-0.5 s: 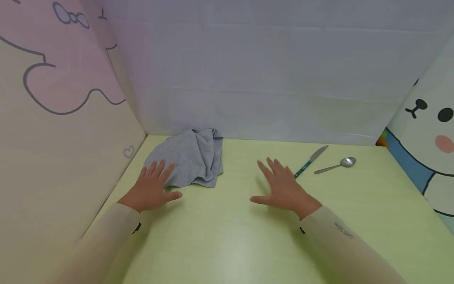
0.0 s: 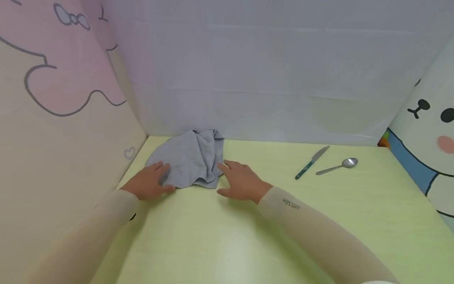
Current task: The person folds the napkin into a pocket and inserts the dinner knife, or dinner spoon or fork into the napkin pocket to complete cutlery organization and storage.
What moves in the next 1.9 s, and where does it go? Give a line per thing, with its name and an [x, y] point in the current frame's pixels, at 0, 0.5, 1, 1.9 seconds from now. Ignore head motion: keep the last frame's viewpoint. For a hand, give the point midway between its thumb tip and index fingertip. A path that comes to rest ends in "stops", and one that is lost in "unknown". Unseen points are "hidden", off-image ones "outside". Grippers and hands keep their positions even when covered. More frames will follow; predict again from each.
left hand: [170, 177] [169, 183] [166, 185] [152, 171]
right hand: [216, 178] [207, 176] [204, 182] [218, 149]

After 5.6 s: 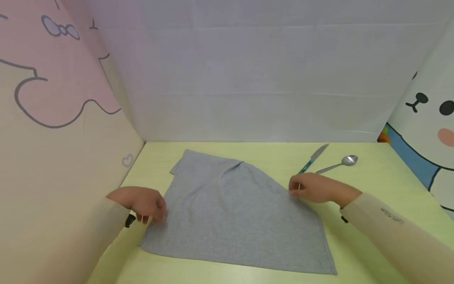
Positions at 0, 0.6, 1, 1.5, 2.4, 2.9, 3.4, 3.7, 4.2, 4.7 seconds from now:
gray cloth napkin: [234, 217] [233, 216] [233, 214] [231, 208] [226, 219] stops
left hand: [160, 218] [175, 159] [175, 164] [176, 157] [175, 155] [172, 160] [176, 159] [173, 164] [169, 167] [164, 170]
right hand: [289, 195] [258, 175] [260, 173] [246, 170] [243, 201] [229, 183] [213, 185] [225, 184] [214, 187] [236, 180]

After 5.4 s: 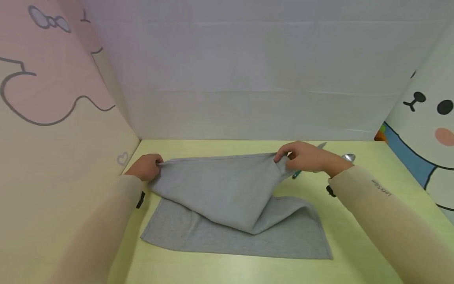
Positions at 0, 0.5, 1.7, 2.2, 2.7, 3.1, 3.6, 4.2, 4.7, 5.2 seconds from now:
dinner knife with teal handle: [298, 172] [298, 172] [298, 172] [298, 172] [298, 172] [298, 172] [308, 155] [311, 149] [311, 152] [318, 156]
left hand: [159, 165] [171, 144] [189, 170] [175, 218] unknown
right hand: [280, 162] [285, 141] [289, 177] [296, 209] [287, 205] [278, 181] [282, 181] [284, 161] [292, 173] [296, 172]

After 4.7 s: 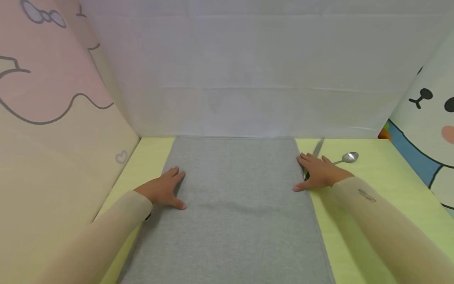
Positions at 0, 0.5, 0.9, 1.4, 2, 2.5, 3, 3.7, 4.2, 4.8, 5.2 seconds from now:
dinner knife with teal handle: [316, 153] [322, 156] [321, 159] [322, 159] [321, 165] stops
right hand: [294, 172] [298, 170] [302, 174] [303, 174] [296, 206] [302, 235] [308, 237] [309, 237] [313, 202] [294, 151] [293, 149]

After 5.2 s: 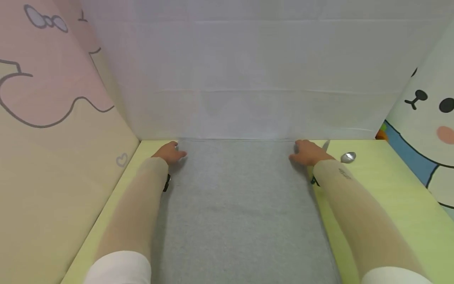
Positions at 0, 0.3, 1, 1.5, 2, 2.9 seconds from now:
gray cloth napkin: [237, 210] [238, 209] [239, 208] [239, 207] [239, 205] [239, 197]
left hand: [180, 148] [179, 146] [180, 136] [178, 135] [176, 133] [166, 121]
right hand: [292, 150] [292, 148] [292, 142] [295, 138] [296, 135] [306, 122]

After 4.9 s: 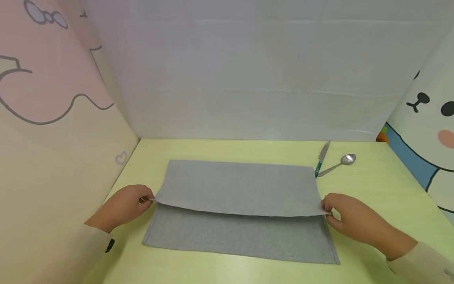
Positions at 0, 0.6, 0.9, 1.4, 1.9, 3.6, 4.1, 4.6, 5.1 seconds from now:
left hand: [151, 203] [154, 209] [155, 207] [151, 215] [147, 225] [148, 233] [148, 233] [147, 233] [149, 221]
right hand: [325, 216] [323, 224] [322, 218] [328, 232] [332, 248] [331, 246] [331, 244] [332, 250] [329, 233]

